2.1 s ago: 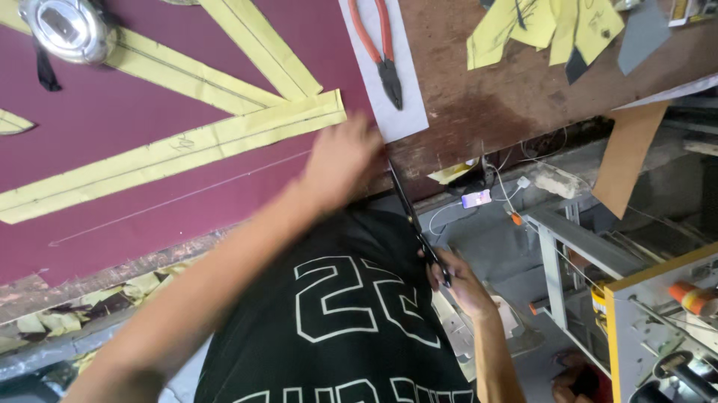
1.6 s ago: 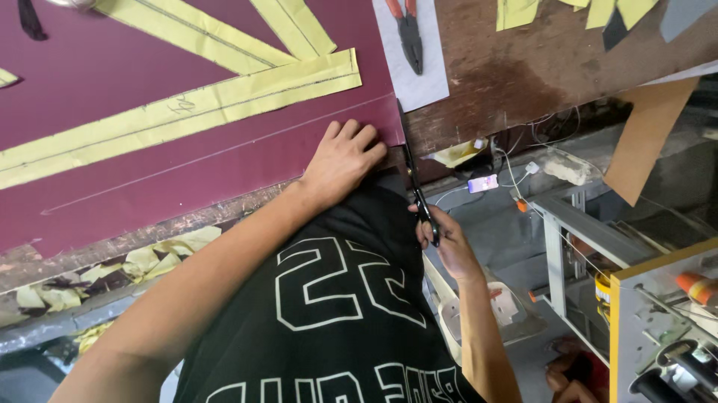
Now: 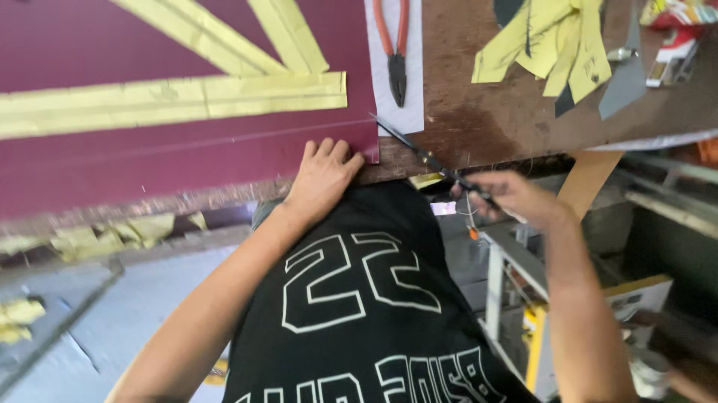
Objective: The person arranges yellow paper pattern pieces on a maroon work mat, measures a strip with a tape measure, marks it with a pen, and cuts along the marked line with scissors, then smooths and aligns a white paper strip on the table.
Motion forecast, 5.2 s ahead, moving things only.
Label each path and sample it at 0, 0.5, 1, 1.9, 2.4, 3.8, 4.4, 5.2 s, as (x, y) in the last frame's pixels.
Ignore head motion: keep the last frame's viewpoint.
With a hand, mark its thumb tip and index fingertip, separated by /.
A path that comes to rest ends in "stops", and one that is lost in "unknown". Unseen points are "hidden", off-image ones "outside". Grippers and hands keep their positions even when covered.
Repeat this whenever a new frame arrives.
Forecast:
black scissors: (432, 162) (436, 126) (410, 128) (361, 147) (344, 144) (291, 150) (249, 154) (214, 159)
left hand: (347, 172)/(355, 160) (356, 174)/(350, 172) (348, 189)/(345, 174) (338, 209)/(335, 203) (335, 209)/(333, 207) (266, 202)/(231, 192) (265, 202)/(233, 192) (255, 207)/(227, 196)
right hand: (476, 201)/(456, 190) (488, 142)/(471, 129) (471, 137)/(453, 131) (423, 156)/(408, 152) (405, 152)/(388, 149) (339, 160)/(331, 158) (295, 163)/(294, 159) (253, 168)/(253, 166)

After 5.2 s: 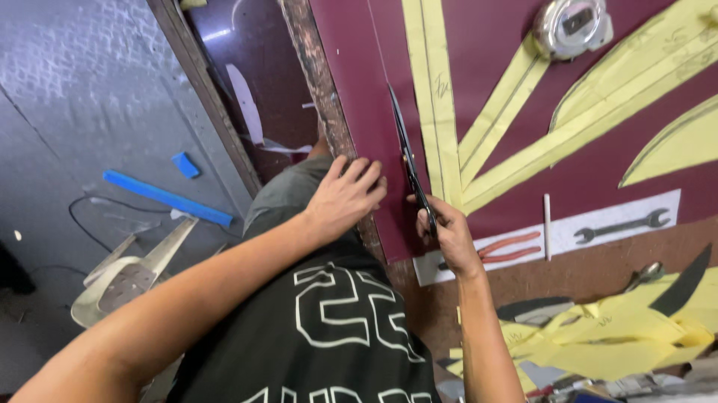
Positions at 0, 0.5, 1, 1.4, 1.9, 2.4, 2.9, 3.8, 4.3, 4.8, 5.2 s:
black scissors: (411, 163) (401, 133) (397, 109) (389, 82) (381, 53) (374, 21) outside outside outside outside outside
left hand: (372, 205)/(380, 181) (367, 196)/(376, 178) (362, 147)/(376, 112) (354, 112)/(343, 39) (350, 108)/(340, 32) (347, 99)/(338, 24) (349, 93)/(340, 21) (343, 92)/(335, 21) (345, 90)/(336, 21) (346, 94)/(338, 23) (348, 99)/(338, 25)
right hand: (418, 210)/(408, 197) (411, 181)/(399, 171) (407, 164)/(397, 155) (396, 138)/(388, 131) (389, 110)/(380, 105) (382, 84)/(374, 80) (376, 57)/(368, 54) outside outside stops

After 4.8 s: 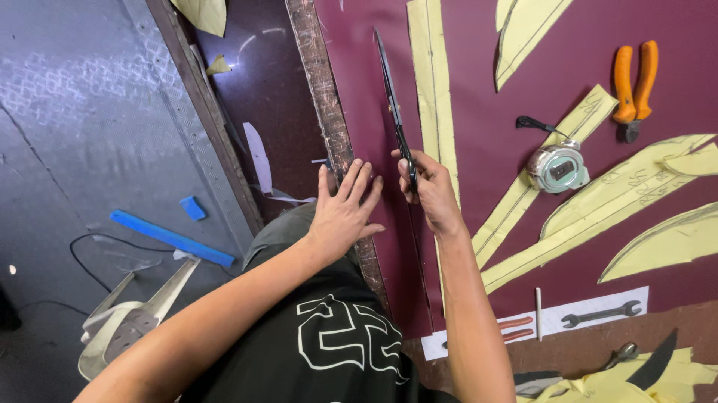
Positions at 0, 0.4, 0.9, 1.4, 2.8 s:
black scissors: (396, 112) (398, 120) (467, 274) (495, 320) (497, 231)
maroon strip with white backing: (387, 185) (387, 185) (380, 189) (391, 165) (391, 162)
left hand: (382, 228)/(380, 179) (384, 234)/(381, 183) (399, 346)/(420, 321) (398, 219)/(394, 201) (373, 97)/(375, 72)
right hand: (401, 162)/(393, 157) (402, 163)/(393, 159) (464, 308)/(452, 296) (488, 352)/(475, 333) (412, 232)/(446, 223)

